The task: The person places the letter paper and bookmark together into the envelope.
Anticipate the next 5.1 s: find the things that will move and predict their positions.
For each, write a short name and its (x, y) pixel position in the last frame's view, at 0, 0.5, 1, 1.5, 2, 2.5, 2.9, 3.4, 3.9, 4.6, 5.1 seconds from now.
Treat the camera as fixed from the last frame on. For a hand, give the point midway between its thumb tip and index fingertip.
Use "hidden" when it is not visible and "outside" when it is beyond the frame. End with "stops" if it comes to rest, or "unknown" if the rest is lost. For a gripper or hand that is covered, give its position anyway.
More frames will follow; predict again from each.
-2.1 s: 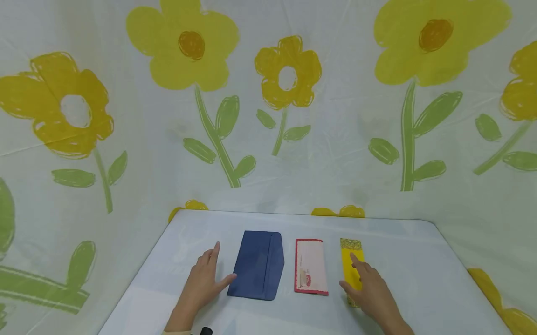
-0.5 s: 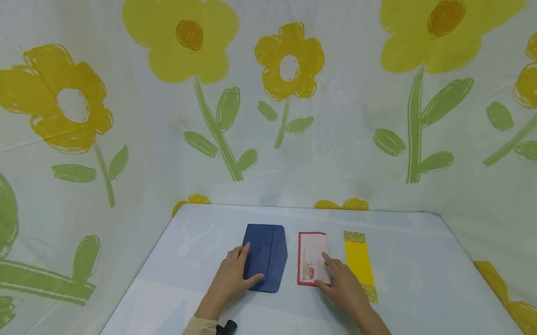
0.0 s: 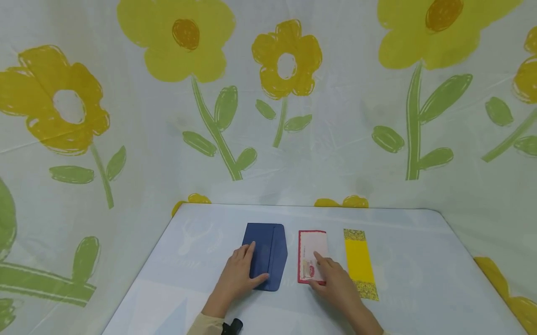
right hand: (310, 270) (305, 269) (300, 263) (293, 261) (284, 259) (282, 258) stops

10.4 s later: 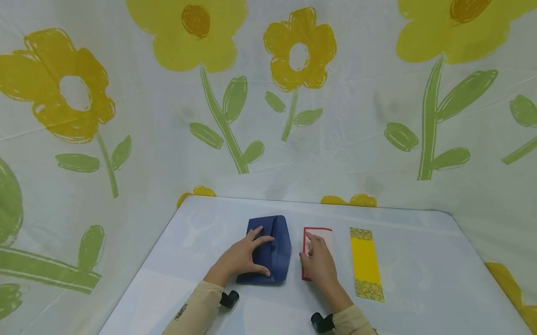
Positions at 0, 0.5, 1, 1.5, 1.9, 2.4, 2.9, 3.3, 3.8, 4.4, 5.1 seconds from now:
right hand: (302, 245) (316, 244) (325, 246) (326, 247) (325, 250) (325, 251) (325, 250) (326, 247) (326, 243) (325, 240) (324, 238)

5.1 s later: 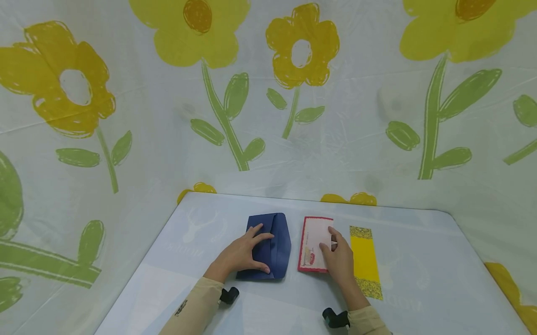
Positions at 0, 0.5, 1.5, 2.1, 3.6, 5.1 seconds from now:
red-bordered letter paper: (315, 245) (311, 243) (296, 243) (290, 245) (279, 248) (275, 248)
right hand: (324, 236) (319, 234) (303, 234) (296, 237) (287, 239) (279, 243)

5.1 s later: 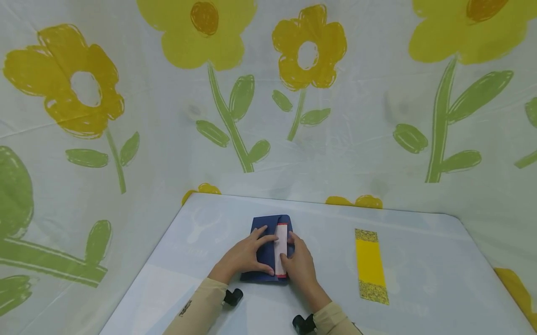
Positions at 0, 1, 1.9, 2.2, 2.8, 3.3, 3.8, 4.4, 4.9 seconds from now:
right hand: (284, 245) (281, 245) (281, 243) (280, 244) (279, 245) (279, 245) (284, 243) (299, 241) (333, 239)

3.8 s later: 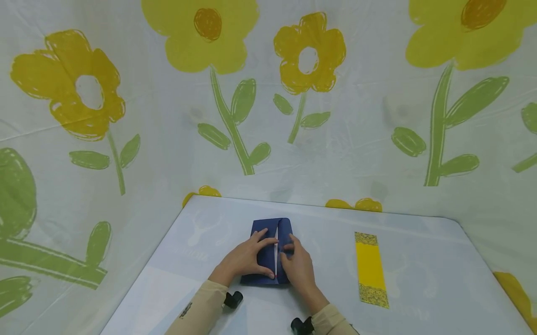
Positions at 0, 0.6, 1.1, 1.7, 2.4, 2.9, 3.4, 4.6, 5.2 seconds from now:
dark blue envelope: (268, 252) (269, 252) (270, 252) (272, 252) (275, 253) (279, 253) (281, 253) hidden hidden
right hand: (284, 245) (299, 243) (333, 241) (349, 245) (355, 249) (363, 251) (367, 255) (369, 257) (373, 253)

